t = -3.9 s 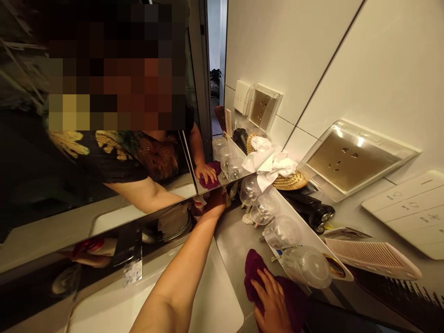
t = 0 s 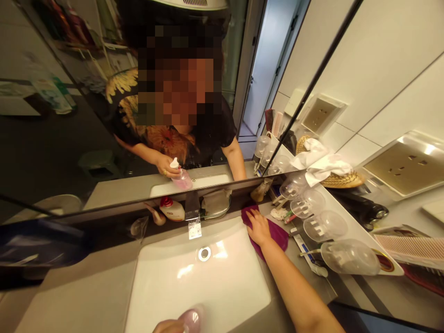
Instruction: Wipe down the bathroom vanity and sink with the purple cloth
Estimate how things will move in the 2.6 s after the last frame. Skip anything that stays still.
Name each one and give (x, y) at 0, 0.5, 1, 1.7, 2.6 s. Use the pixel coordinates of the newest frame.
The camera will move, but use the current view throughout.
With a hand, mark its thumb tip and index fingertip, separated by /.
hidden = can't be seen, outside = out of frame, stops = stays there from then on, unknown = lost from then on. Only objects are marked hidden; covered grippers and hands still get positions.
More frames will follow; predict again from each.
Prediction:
purple cloth: (266, 229) (268, 243) (289, 271) stops
pink soap pump bottle: hidden (238, 256) (243, 220) (247, 190) (250, 195)
right hand: (251, 226)/(248, 212) (259, 249)/(249, 233) (277, 276)/(267, 254) (277, 275)/(268, 254) (277, 272)/(272, 256)

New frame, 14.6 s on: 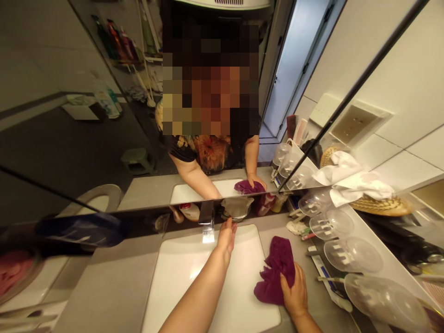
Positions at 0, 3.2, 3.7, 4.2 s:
purple cloth: (276, 271) (212, 248) (215, 244) (209, 248)
white bottle with red cap: (189, 212) (175, 224) (171, 227) (167, 231)
left hand: (231, 216)/(232, 220) (183, 216)/(181, 214) unknown
right hand: (282, 274)/(290, 262) (211, 239)/(224, 227) (210, 240)/(221, 226) (201, 246)/(208, 227)

